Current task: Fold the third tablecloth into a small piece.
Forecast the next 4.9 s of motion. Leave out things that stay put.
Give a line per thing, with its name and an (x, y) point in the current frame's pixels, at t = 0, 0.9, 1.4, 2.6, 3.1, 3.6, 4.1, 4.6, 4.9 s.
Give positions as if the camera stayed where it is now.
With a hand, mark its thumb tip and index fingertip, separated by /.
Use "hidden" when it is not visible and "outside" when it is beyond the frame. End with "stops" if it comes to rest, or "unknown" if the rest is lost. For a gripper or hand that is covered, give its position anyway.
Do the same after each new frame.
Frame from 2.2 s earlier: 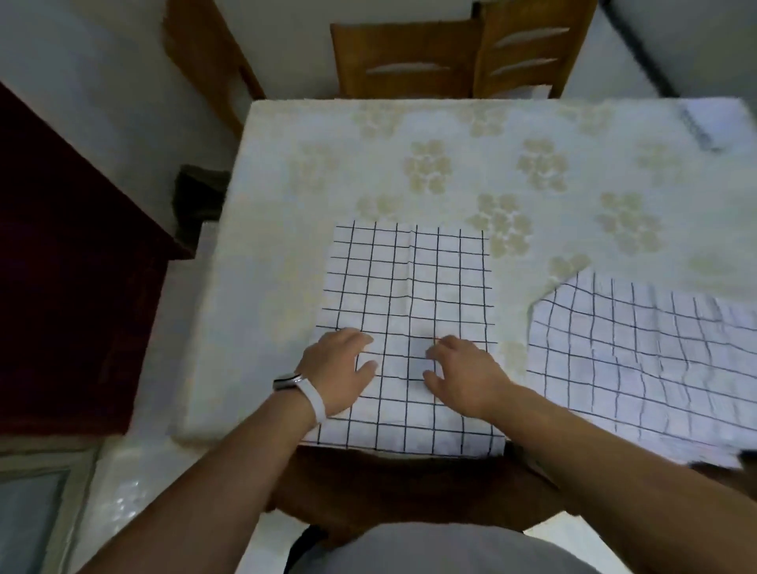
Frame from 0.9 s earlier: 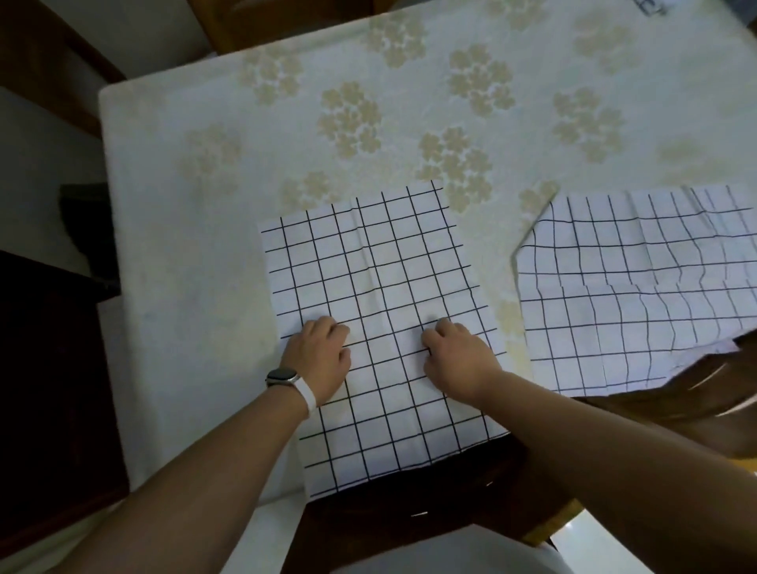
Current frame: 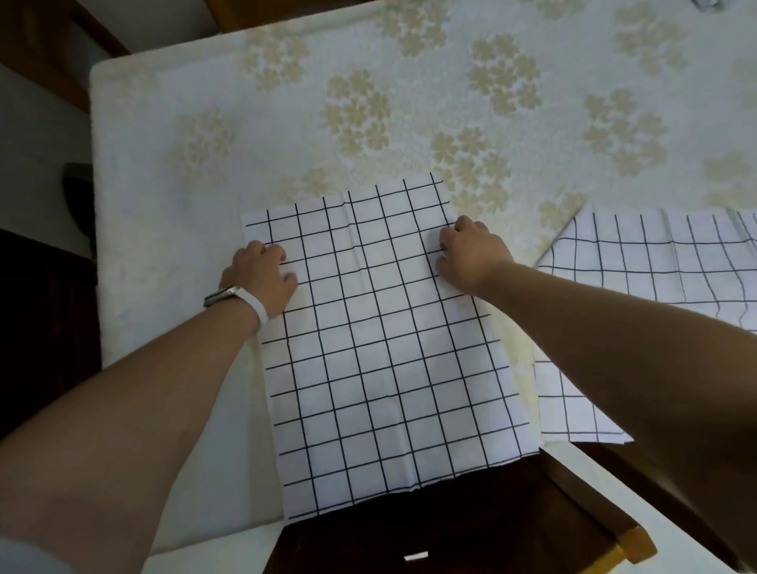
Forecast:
white grid-patterned cloth: (378, 337) (381, 326) (385, 325) (400, 399) (392, 388) (391, 390) (404, 402) (437, 408) (428, 405)
left hand: (291, 271)/(280, 258) (290, 221)/(281, 216) (269, 206)/(261, 224) (309, 456)/(310, 458) (310, 497)/(309, 490) (327, 506)/(322, 482) (390, 400)/(384, 394) (490, 309)/(489, 305) (491, 320)/(501, 300)
right hand: (443, 255)/(447, 242) (392, 200)/(397, 183) (420, 185)/(415, 179) (509, 413)/(511, 410) (493, 450)/(480, 434) (495, 451)/(476, 423) (504, 416)/(504, 395) (518, 392)/(524, 385) (515, 387)/(522, 383)

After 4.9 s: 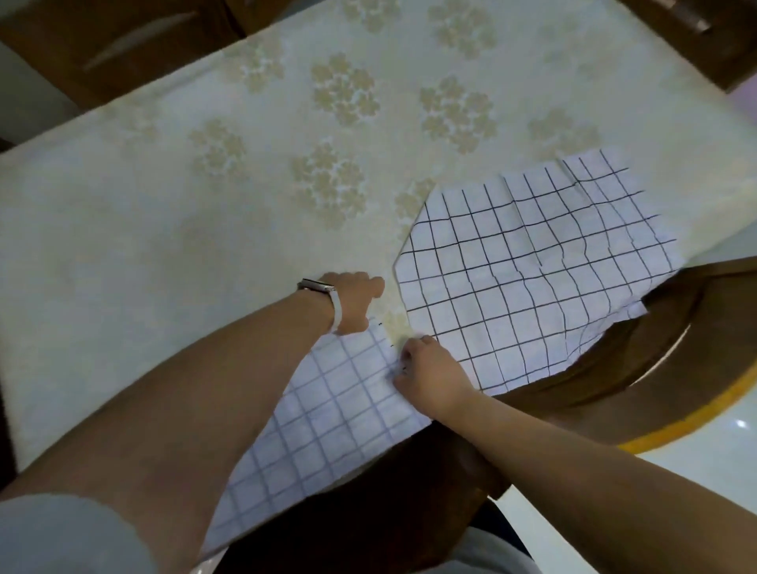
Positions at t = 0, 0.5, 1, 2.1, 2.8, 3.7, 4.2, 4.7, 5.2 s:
white grid-patterned cloth: (331, 408) (317, 418) (324, 425) (309, 367) (289, 403) (298, 394) (302, 388) (313, 398) (310, 395)
left hand: (365, 314)/(375, 293) (357, 325)/(365, 321) (369, 316)/(371, 319) (259, 265)/(258, 271) (216, 431)/(216, 437) (241, 475)/(253, 444) (257, 459)/(259, 439) (301, 404)/(307, 337) (286, 412)/(287, 348)
right hand: (397, 370)/(407, 364) (389, 366)/(400, 352) (385, 367)/(397, 349) (385, 282)/(386, 279) (330, 453)/(329, 446) (329, 494)/(325, 457) (329, 479)/(323, 444) (336, 407)/(335, 348) (348, 424)/(348, 372)

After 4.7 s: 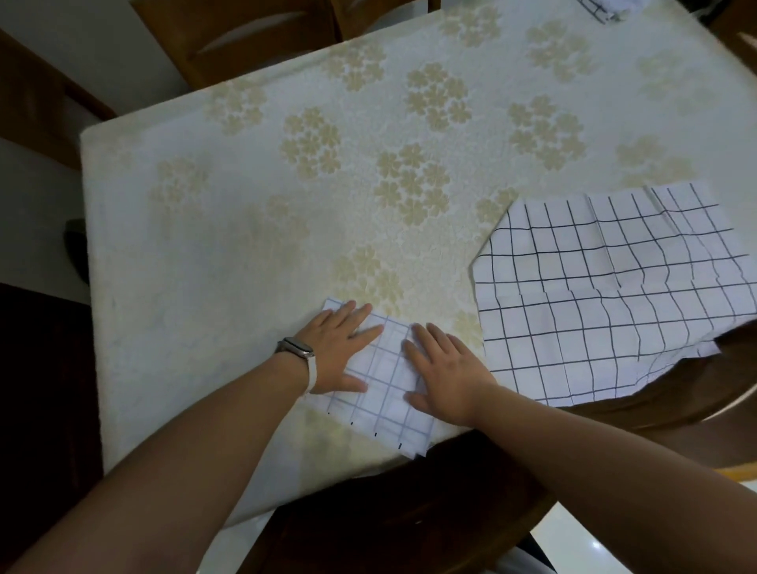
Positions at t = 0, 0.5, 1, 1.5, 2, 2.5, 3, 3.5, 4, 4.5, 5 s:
white grid-patterned cloth: (381, 379) (376, 376) (356, 385) (365, 389) (348, 386) (357, 404) (370, 388) (370, 388) (366, 391) (371, 393) (373, 396)
left hand: (368, 382)/(381, 320) (353, 388)/(359, 328) (287, 379)/(283, 377) (294, 379)/(289, 378) (268, 365)/(272, 353) (316, 417)/(336, 387) (363, 453)/(373, 429) (396, 484)/(372, 429) (370, 417)/(362, 395) (379, 428)/(349, 387) (347, 398)/(329, 388)
right hand: (404, 390)/(406, 335) (411, 409)/(412, 361) (367, 366)/(360, 338) (330, 360)/(308, 335) (340, 331)/(328, 333) (378, 375)/(357, 359) (415, 420)/(392, 402) (421, 445)/(392, 399) (386, 400)/(371, 373) (390, 405)/(366, 359) (386, 377)/(367, 338)

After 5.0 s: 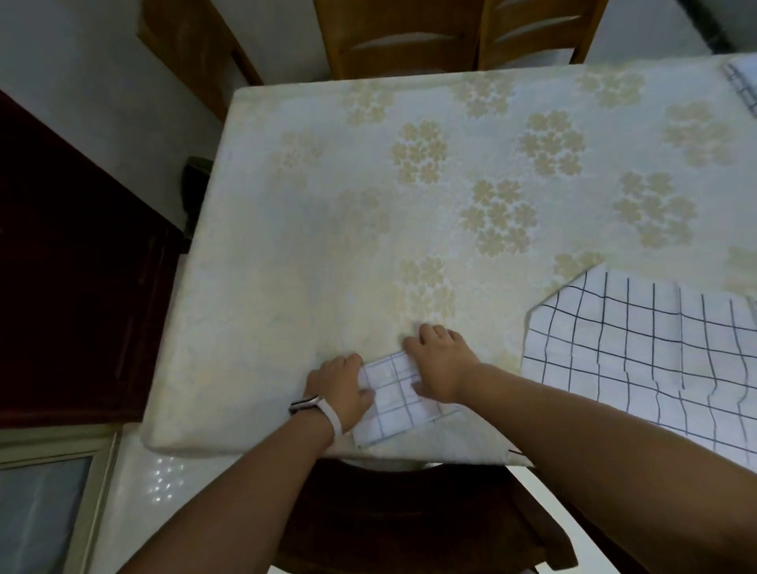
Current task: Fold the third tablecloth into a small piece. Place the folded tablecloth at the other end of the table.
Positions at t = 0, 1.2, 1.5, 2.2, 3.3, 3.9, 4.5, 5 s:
white grid-patterned cloth: (396, 394) (376, 399) (353, 400) (483, 556) outside outside outside outside
left hand: (372, 386)/(359, 371) (328, 404)/(332, 373) (308, 394)/(318, 364) (422, 499)/(436, 465) outside outside outside outside
right hand: (414, 382)/(408, 340) (427, 403)/(428, 395) (397, 417)/(411, 396) outside outside unknown

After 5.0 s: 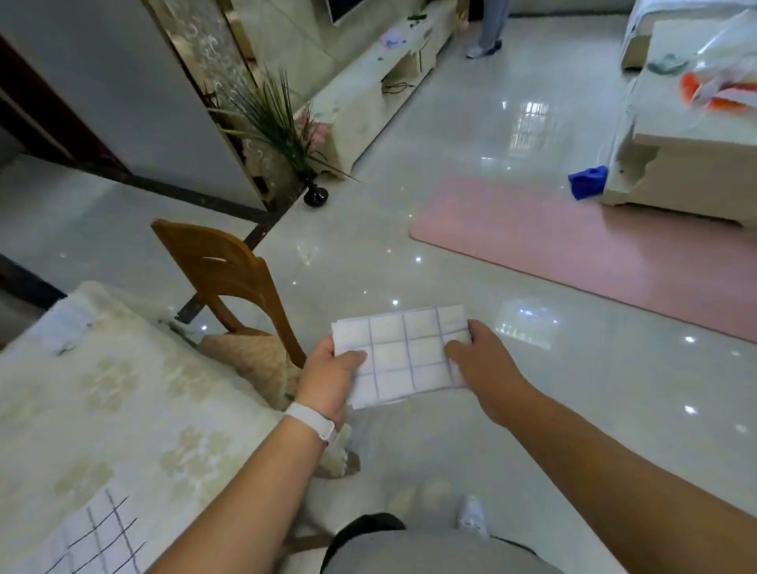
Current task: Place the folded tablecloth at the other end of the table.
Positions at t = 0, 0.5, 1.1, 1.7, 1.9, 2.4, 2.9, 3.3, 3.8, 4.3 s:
white grid-patterned cloth: (402, 355) (361, 307) (285, 211) (243, 192) (235, 182) (195, 160) (144, 175) (95, 189) (63, 231) (71, 269)
left hand: (363, 353)/(361, 333) (323, 297)/(315, 289) (242, 196)/(237, 193) (202, 174)/(197, 169) (197, 162)/(192, 161) (161, 143)/(154, 143) (108, 164)/(102, 164) (62, 178)/(55, 180) (31, 203)/(31, 214) (46, 240)/(42, 247)
right hand: (450, 346)/(444, 330) (394, 278)/(386, 269) (301, 177)/(295, 173) (255, 160)/(248, 157) (245, 146)/(239, 143) (203, 125)/(196, 124) (143, 139)/(134, 139) (90, 153)/(82, 155) (39, 188)/(28, 193) (27, 224)/(17, 228)

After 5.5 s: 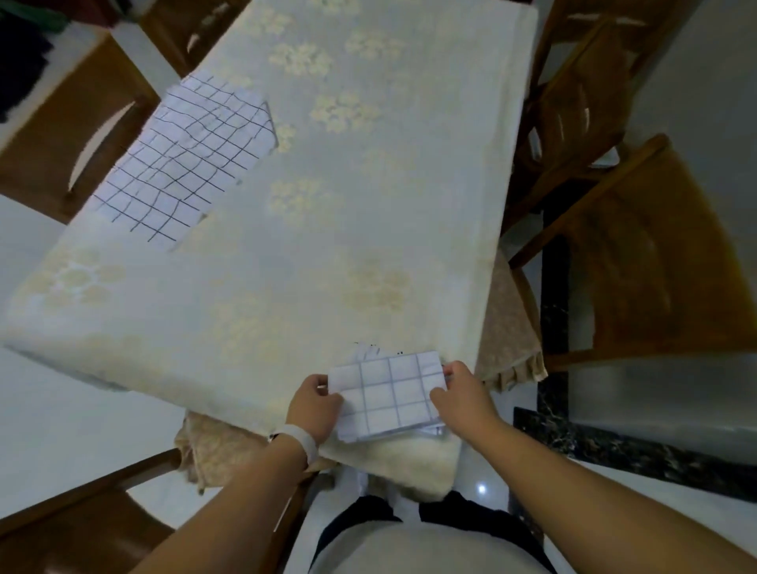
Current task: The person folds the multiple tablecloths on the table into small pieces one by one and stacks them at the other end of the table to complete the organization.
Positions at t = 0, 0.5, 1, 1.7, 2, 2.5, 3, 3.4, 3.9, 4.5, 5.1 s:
white grid-patterned cloth: (388, 394) (390, 393) (384, 379) (384, 379) (384, 379) (384, 379) hidden hidden hidden hidden hidden
left hand: (338, 398)/(336, 386) (317, 381)/(315, 371) (285, 401)/(280, 376) outside outside outside outside outside outside outside outside
right hand: (434, 387)/(437, 378) (440, 374)/(446, 365) (372, 379)/(371, 356) (241, 547)/(236, 510) outside outside outside outside outside outside outside

